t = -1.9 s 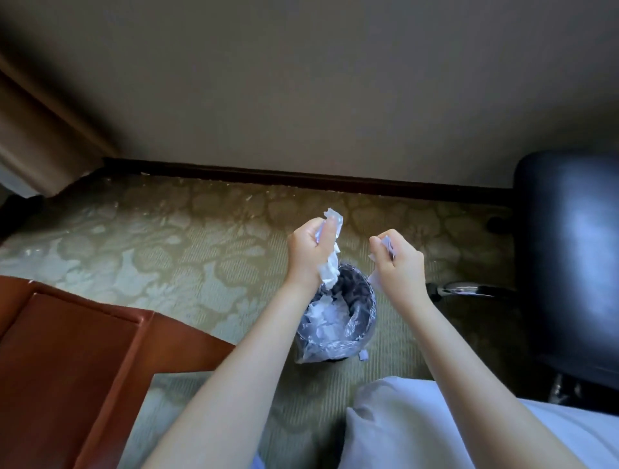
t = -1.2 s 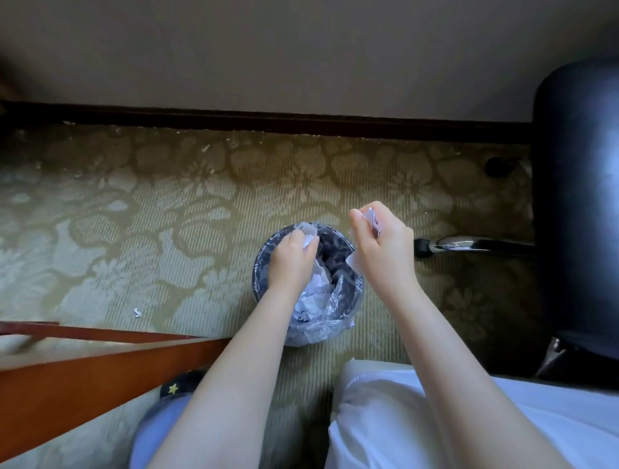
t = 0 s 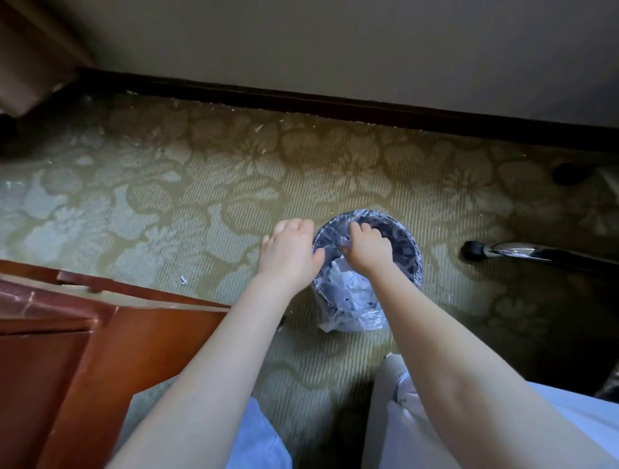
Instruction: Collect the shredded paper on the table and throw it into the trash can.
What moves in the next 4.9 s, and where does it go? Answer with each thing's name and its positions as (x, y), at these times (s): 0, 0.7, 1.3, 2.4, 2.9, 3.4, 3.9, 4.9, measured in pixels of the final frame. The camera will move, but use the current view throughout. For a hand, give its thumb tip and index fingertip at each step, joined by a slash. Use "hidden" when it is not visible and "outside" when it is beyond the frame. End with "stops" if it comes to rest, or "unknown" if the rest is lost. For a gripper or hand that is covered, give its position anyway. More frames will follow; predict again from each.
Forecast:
left hand: (320, 243)/(308, 224) (310, 244)/(293, 221) unknown
right hand: (341, 243)/(353, 232) (350, 239)/(357, 216) outside/(333, 381) unknown

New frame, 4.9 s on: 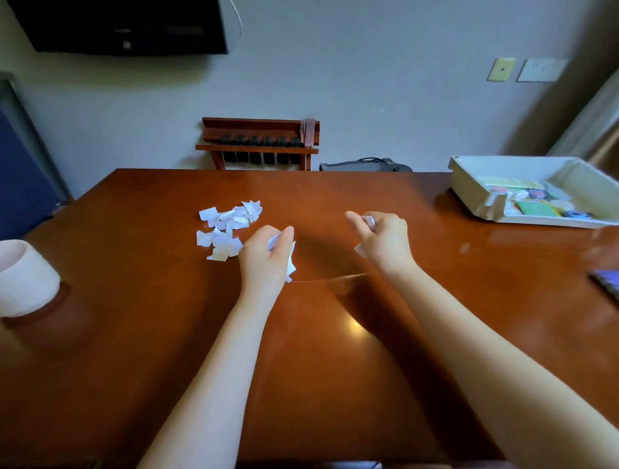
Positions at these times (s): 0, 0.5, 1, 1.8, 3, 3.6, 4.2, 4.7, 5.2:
bunch of white paper scraps: (285, 256) (432, 301) outside outside outside outside outside hidden hidden
bunch of white paper scraps: (368, 230) (518, 279) outside outside outside hidden hidden hidden hidden
left hand: (286, 225)/(285, 247) (421, 238)/(414, 268) outside outside outside outside outside outside outside
right hand: (350, 211)/(373, 237) (500, 240)/(511, 298) outside outside outside outside outside outside outside

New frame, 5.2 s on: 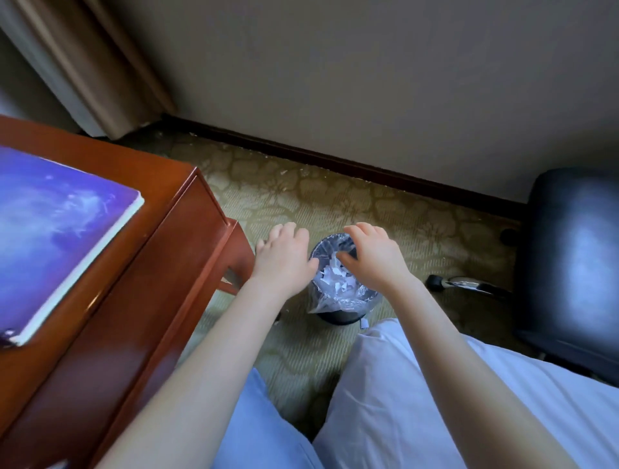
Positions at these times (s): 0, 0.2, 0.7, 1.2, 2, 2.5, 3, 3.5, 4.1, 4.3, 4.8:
left hand: (317, 255)/(303, 235) (292, 282)/(277, 255) outside unknown
right hand: (339, 250)/(345, 228) (322, 269)/(327, 240) (85, 409)/(79, 337) unknown

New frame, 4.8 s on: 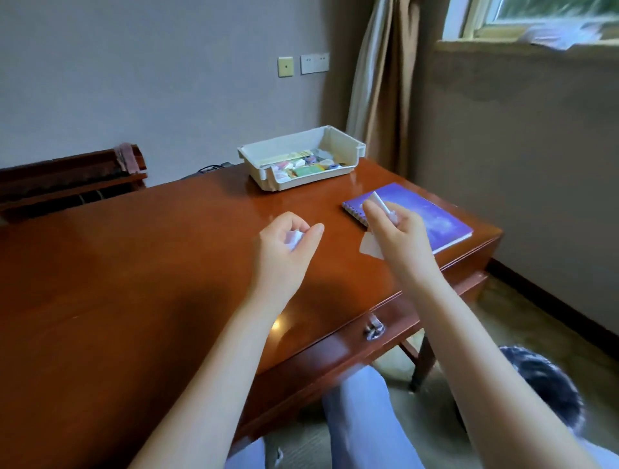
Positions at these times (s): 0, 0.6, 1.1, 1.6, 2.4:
bunch of white paper scraps: (294, 239) (486, 264) (514, 306) (520, 315) (542, 324)
bunch of white paper scraps: (380, 219) (544, 272) (579, 331) (539, 354) hidden
left hand: (317, 224)/(308, 242) (508, 259)/(497, 271) (527, 309)/(519, 311) (529, 319)/(522, 318) (551, 326)/(542, 326)
right hand: (367, 200)/(374, 233) (534, 260)/(542, 285) (572, 321)/(582, 340) (538, 349)/(546, 363) (562, 354)/(569, 348)

